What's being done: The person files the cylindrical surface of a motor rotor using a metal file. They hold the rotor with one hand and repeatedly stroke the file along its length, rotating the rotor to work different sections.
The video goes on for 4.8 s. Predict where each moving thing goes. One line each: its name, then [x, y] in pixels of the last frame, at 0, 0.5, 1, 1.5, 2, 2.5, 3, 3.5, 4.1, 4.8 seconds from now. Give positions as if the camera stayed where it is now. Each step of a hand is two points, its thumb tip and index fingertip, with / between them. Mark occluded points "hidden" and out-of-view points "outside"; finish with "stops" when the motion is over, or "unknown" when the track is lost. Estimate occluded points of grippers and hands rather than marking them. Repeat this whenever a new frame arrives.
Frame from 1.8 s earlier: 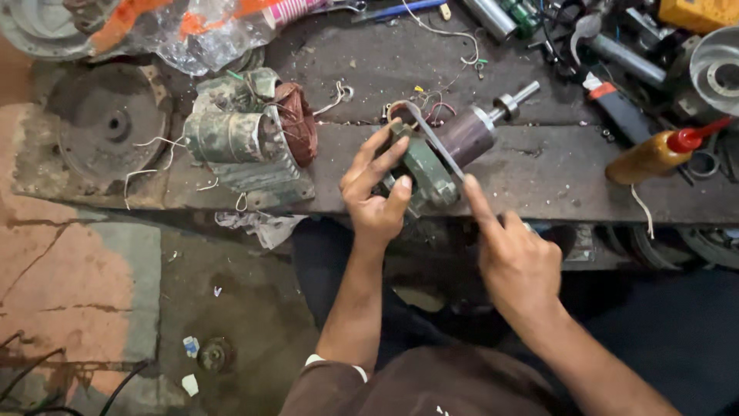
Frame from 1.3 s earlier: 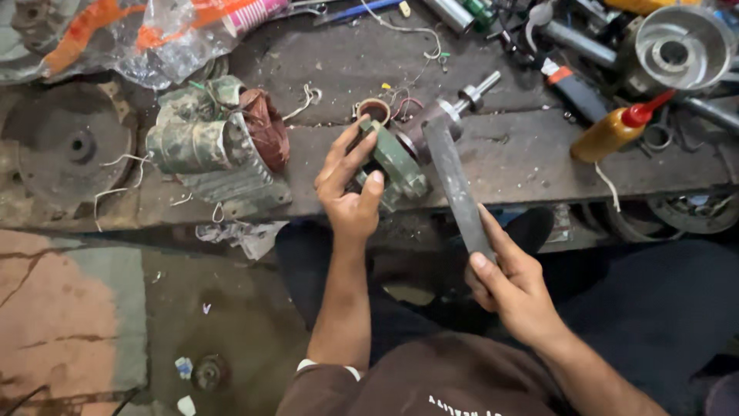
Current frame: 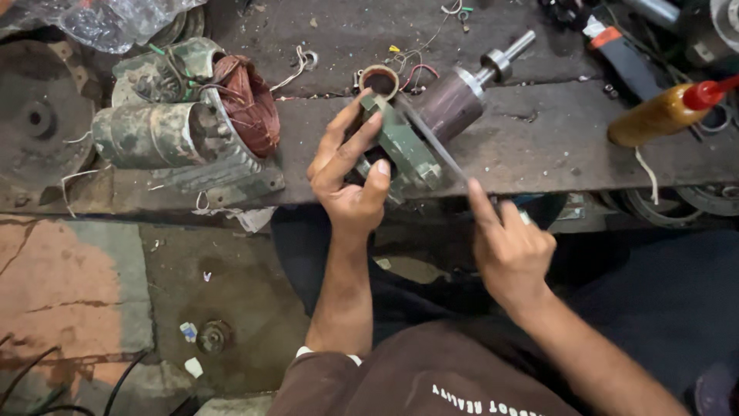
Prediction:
flat metal file: [451, 165] [441, 162] [441, 161] [448, 161] [421, 122] [425, 129] [494, 202] [482, 204] [473, 192] [509, 188]
left hand: [385, 158]/[377, 113] [388, 167]/[382, 123] [385, 171]/[381, 127] [390, 163]/[383, 120] [390, 162]/[382, 120] [392, 162]/[385, 119] [391, 161]/[384, 116] [393, 161]/[386, 118] [384, 157]/[372, 111] [397, 162]/[368, 99]
right hand: [490, 215]/[470, 174] [485, 218]/[458, 170] [490, 225]/[463, 172] [494, 222]/[470, 173] [476, 193]/[451, 150] [481, 201]/[456, 155] [508, 245]/[520, 214] [504, 237]/[500, 210] [498, 228]/[494, 202] [510, 225]/[531, 195]

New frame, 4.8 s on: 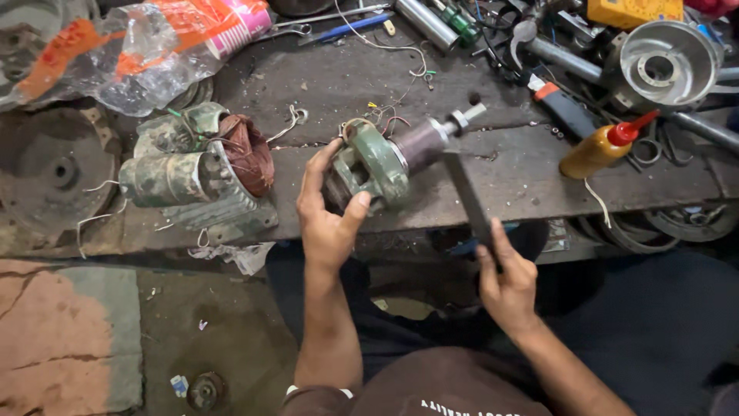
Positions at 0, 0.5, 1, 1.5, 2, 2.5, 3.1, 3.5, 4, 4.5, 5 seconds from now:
flat metal file: [476, 211] [482, 199] [445, 198] [419, 184] [416, 172] [434, 190] [421, 177] [430, 192] stops
left hand: [367, 193]/[339, 142] [359, 187]/[337, 157] [363, 187]/[344, 154] [366, 187]/[349, 155] [369, 188]/[351, 158] [377, 191]/[356, 159] stops
right hand: [482, 246]/[495, 216] [475, 255]/[511, 209] [456, 254]/[462, 218] [443, 235]/[435, 199] [442, 232]/[435, 196] [470, 253]/[453, 208] [447, 239]/[441, 199] [451, 248]/[445, 210] stops

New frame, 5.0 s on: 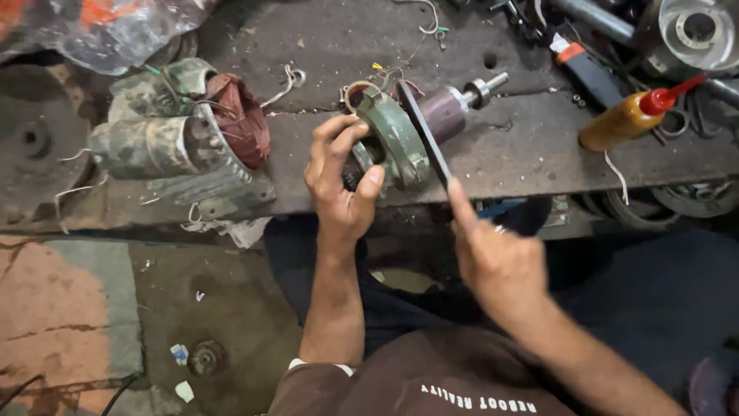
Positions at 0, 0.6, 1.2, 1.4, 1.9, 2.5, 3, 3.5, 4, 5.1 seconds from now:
flat metal file: [439, 163] [429, 134] [414, 109] [438, 161] [431, 136] [453, 184] [455, 183] [453, 185] [451, 183] [468, 210]
left hand: [381, 166]/[364, 128] [379, 165]/[363, 127] [382, 162]/[363, 123] [382, 165]/[364, 124] [380, 164]/[364, 124] [381, 163]/[362, 124] [381, 163]/[363, 123] [381, 167]/[363, 127] [379, 164]/[360, 123] [347, 154]/[337, 131]
right hand: [462, 228]/[460, 187] [471, 207]/[455, 154] [456, 189]/[438, 132] [447, 214]/[450, 170] [465, 216]/[450, 155] [485, 259]/[473, 209] [494, 269]/[477, 206] [498, 273]/[477, 214] [477, 251]/[469, 196] [477, 269]/[488, 225]

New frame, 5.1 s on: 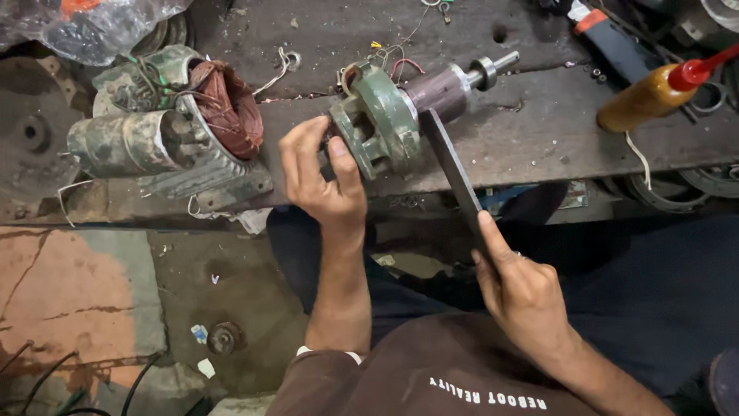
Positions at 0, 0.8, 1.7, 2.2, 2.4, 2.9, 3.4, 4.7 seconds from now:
flat metal file: [465, 194] [426, 150] [440, 171] [447, 176] [420, 105] [426, 92] [431, 140] [432, 151]
left hand: [334, 136]/[324, 112] [316, 130]/[323, 125] [332, 136]/[328, 124] [343, 142]/[329, 123] [348, 143]/[331, 121] [361, 148]/[347, 121] [340, 145]/[326, 139] [361, 151]/[326, 134]
right hand: [475, 255]/[486, 210] [464, 210]/[444, 171] [448, 217]/[453, 182] [459, 218]/[458, 183] [450, 176]/[444, 127] [449, 165]/[447, 105] [446, 205]/[449, 158] [470, 230]/[447, 170]

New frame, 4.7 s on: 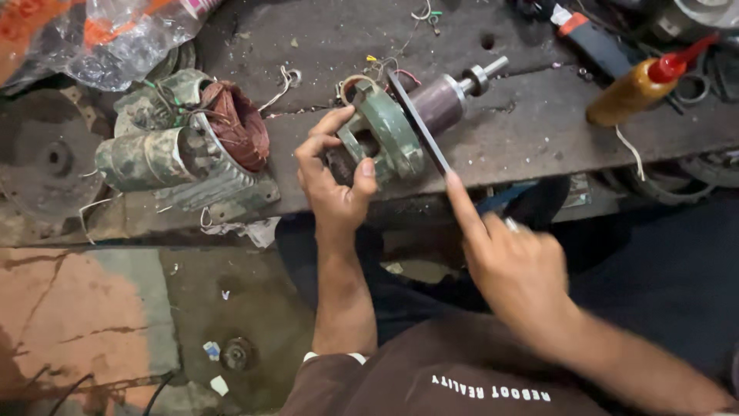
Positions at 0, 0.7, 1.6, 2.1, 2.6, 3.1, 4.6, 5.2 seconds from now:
flat metal file: [435, 154] [439, 147] [453, 179] [452, 171] [443, 154] [452, 168] [439, 138] [439, 166]
left hand: [367, 157]/[334, 142] [374, 157]/[344, 151] [370, 158]/[343, 152] [368, 159]/[339, 153] [366, 158]/[333, 134] [368, 160]/[347, 134] [376, 143]/[361, 122] [363, 146]/[354, 124]
right hand: [476, 228]/[450, 170] [483, 222]/[457, 166] [501, 248]/[477, 199] [503, 246]/[477, 190] [488, 226]/[471, 162] [507, 247]/[472, 184] [470, 207]/[457, 158] [473, 238]/[460, 186]

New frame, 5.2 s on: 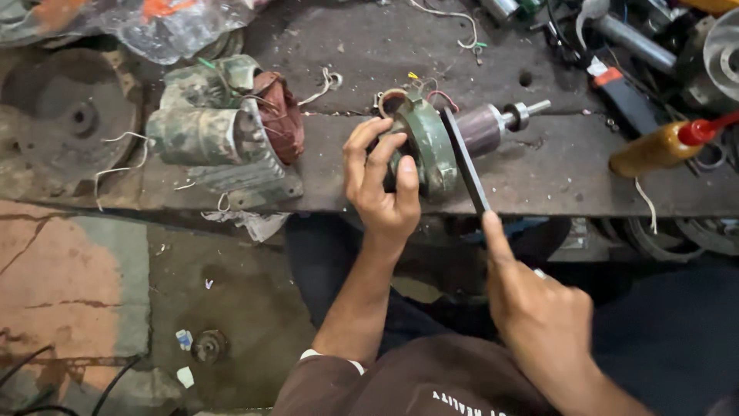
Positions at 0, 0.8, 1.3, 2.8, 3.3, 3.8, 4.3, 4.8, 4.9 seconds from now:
flat metal file: [475, 187] [449, 135] [448, 130] [573, 163] stops
motor rotor with green end housing: [462, 136] [459, 137] [459, 135] [457, 144] [449, 146] [452, 144] [455, 143] [462, 136] [460, 137]
left hand: [406, 158]/[401, 136] [404, 157]/[399, 136] [404, 155]/[399, 134] [398, 149]/[397, 128] [385, 149]/[385, 123] [391, 149]/[388, 123] [405, 159]/[390, 124] stops
right hand: [497, 261]/[493, 209] [472, 216]/[466, 166] [473, 207]/[463, 152] [572, 112]/[560, 122] [550, 145]/[546, 132] [556, 135]/[555, 135] [559, 123]/[555, 136] [558, 137]/[587, 128] [552, 173]/[596, 157]

